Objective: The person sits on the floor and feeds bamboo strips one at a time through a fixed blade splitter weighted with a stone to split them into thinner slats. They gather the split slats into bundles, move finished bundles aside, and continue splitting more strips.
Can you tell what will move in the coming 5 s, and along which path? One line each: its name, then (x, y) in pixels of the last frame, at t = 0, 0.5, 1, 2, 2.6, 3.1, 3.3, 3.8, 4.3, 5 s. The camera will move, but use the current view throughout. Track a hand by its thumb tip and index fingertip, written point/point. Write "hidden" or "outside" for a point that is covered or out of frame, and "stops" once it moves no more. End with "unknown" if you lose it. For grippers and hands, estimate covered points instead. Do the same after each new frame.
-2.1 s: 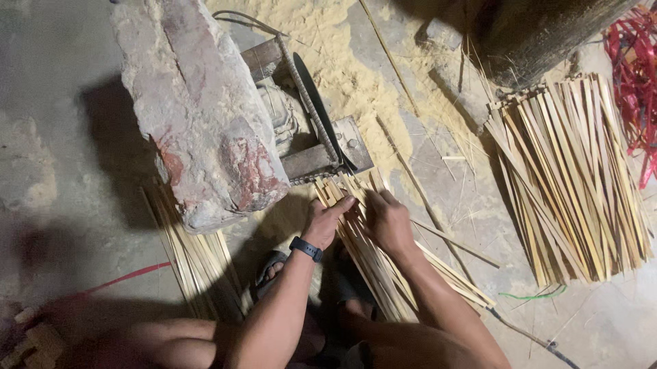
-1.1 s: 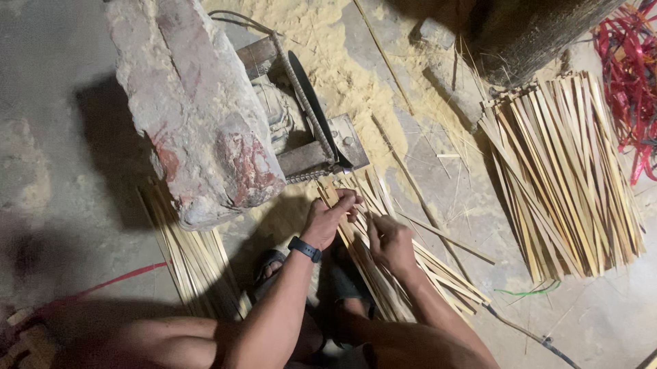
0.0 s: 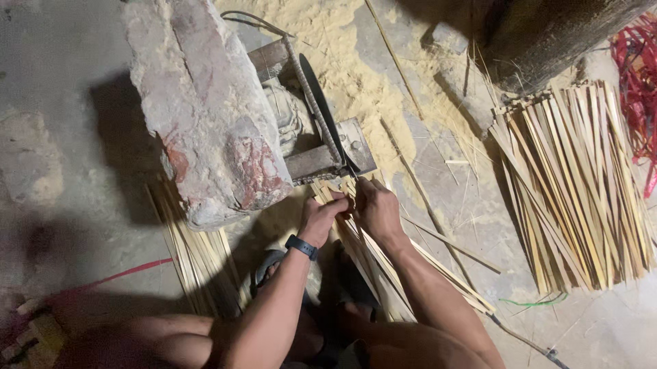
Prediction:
left hand: (347, 202)/(346, 196) (358, 195)/(360, 192) (356, 205)/(351, 193) (348, 199)/(350, 195) (351, 207)/(355, 194) (357, 209)/(357, 200) (354, 209)/(355, 202) (348, 204)/(346, 199) (354, 198)/(357, 191) (358, 204)/(360, 200)
right hand: (362, 202)/(360, 193) (380, 222)/(378, 216) (376, 231)/(379, 217) (362, 193)/(361, 188) (373, 208)/(370, 204) (375, 238)/(376, 227) (381, 234)/(378, 227) (361, 190)/(359, 195) (380, 221)/(378, 215) (384, 235)/(385, 216)

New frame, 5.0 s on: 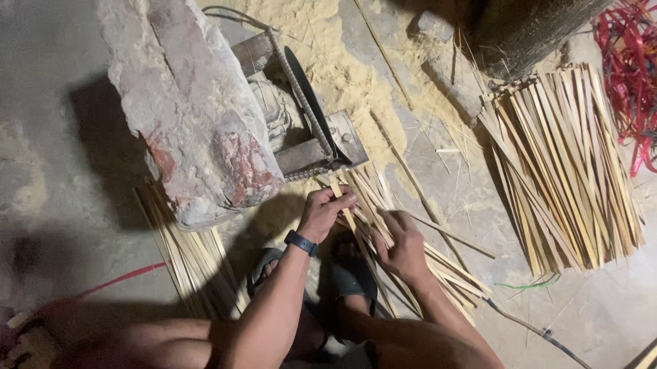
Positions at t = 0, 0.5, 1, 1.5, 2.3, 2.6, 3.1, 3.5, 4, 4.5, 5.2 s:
bundle of thin bamboo strips: (372, 251) (373, 247) (372, 248) (372, 249) (385, 243) (392, 244) (398, 244) (405, 234) (406, 233) (423, 253) (592, 277)
left hand: (352, 197)/(354, 193) (345, 199)/(345, 194) (337, 200)/(336, 201) (346, 198)/(346, 194) (351, 193)/(354, 189) (346, 197)/(347, 189) (308, 212)/(306, 210) (239, 237)/(215, 241) (232, 256)/(171, 268) (432, 286)/(461, 282) (493, 269)/(497, 239)
right hand: (378, 227)/(379, 208) (359, 192)/(357, 182) (378, 211)/(376, 204) (376, 220)/(377, 206) (376, 226)/(377, 211) (361, 196)/(359, 189) (393, 254)/(418, 210) (416, 276)/(427, 266) (410, 282)/(430, 273) (457, 319)/(466, 305) (532, 267)/(572, 242)

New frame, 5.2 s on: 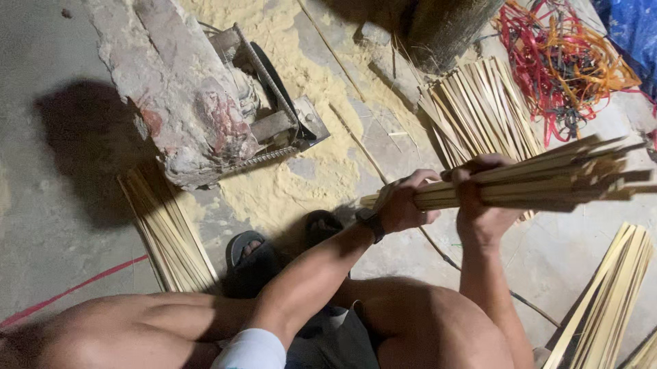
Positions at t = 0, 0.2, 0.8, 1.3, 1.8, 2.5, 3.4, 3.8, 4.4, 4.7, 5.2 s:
bundle of thin bamboo strips: (503, 188) (444, 190) (358, 218) (339, 228) stops
left hand: (440, 210)/(439, 183) (425, 211)/(421, 176) (350, 190)/(352, 182) (312, 181)/(315, 179) (313, 175)/(317, 174) (310, 179)/(317, 178) (309, 179)/(309, 178) (310, 184)/(311, 181) (315, 179)/(316, 177) stops
right hand: (456, 176)/(480, 155) (404, 190)/(428, 170) (349, 235)/(356, 216) (347, 196)/(344, 186) (318, 154)/(318, 148) (345, 190)/(346, 180) (345, 180)/(341, 182) (338, 174)/(334, 175) (344, 181)/(346, 172) (335, 176)/(333, 166) (340, 187)/(339, 174)

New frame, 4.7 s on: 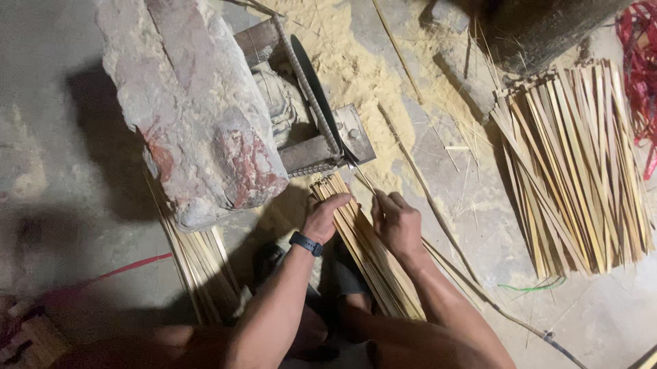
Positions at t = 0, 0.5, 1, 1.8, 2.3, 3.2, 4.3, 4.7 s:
right hand: (374, 203)/(374, 191) (379, 220)/(380, 205) (364, 197)/(366, 183) (379, 208)/(376, 189) (378, 220)/(383, 201) (379, 226)/(378, 222) (379, 216)/(382, 201) (362, 191)/(363, 178)

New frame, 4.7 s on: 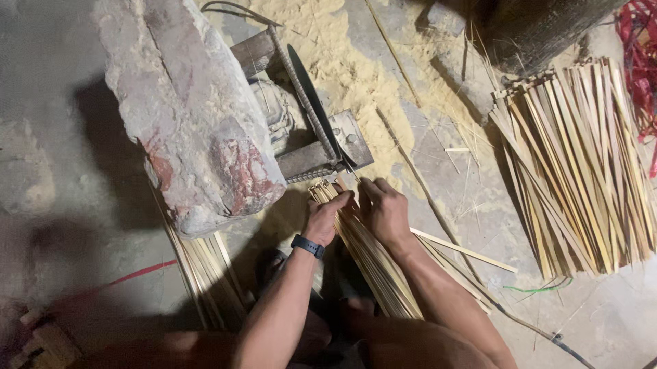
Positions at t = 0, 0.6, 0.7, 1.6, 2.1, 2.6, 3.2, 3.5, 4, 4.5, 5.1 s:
left hand: (348, 196)/(347, 189) (349, 205)/(348, 194) (348, 207)/(347, 195) (356, 207)/(353, 195) (347, 200)/(344, 191) (353, 198)/(352, 194) (348, 200)/(344, 191) (352, 201)/(350, 190) (345, 198)/(343, 189) stops
right hand: (362, 195)/(362, 182) (391, 222)/(387, 213) (394, 222)/(391, 211) (381, 233)/(376, 230) (365, 202)/(370, 194) (385, 227)/(385, 211) (387, 217)/(390, 199) (382, 223)/(376, 219) (363, 193)/(364, 185) (382, 223)/(381, 214) (377, 211)/(375, 203)

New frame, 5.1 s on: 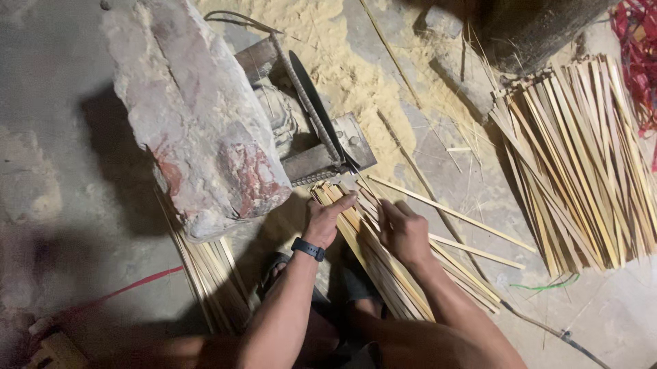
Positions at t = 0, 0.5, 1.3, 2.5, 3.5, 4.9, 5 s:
right hand: (381, 211)/(379, 204) (388, 226)/(389, 209) (383, 213)/(383, 198) (385, 231)/(383, 221) (392, 225)/(390, 214) (373, 206)/(372, 193) (386, 219)/(386, 203)

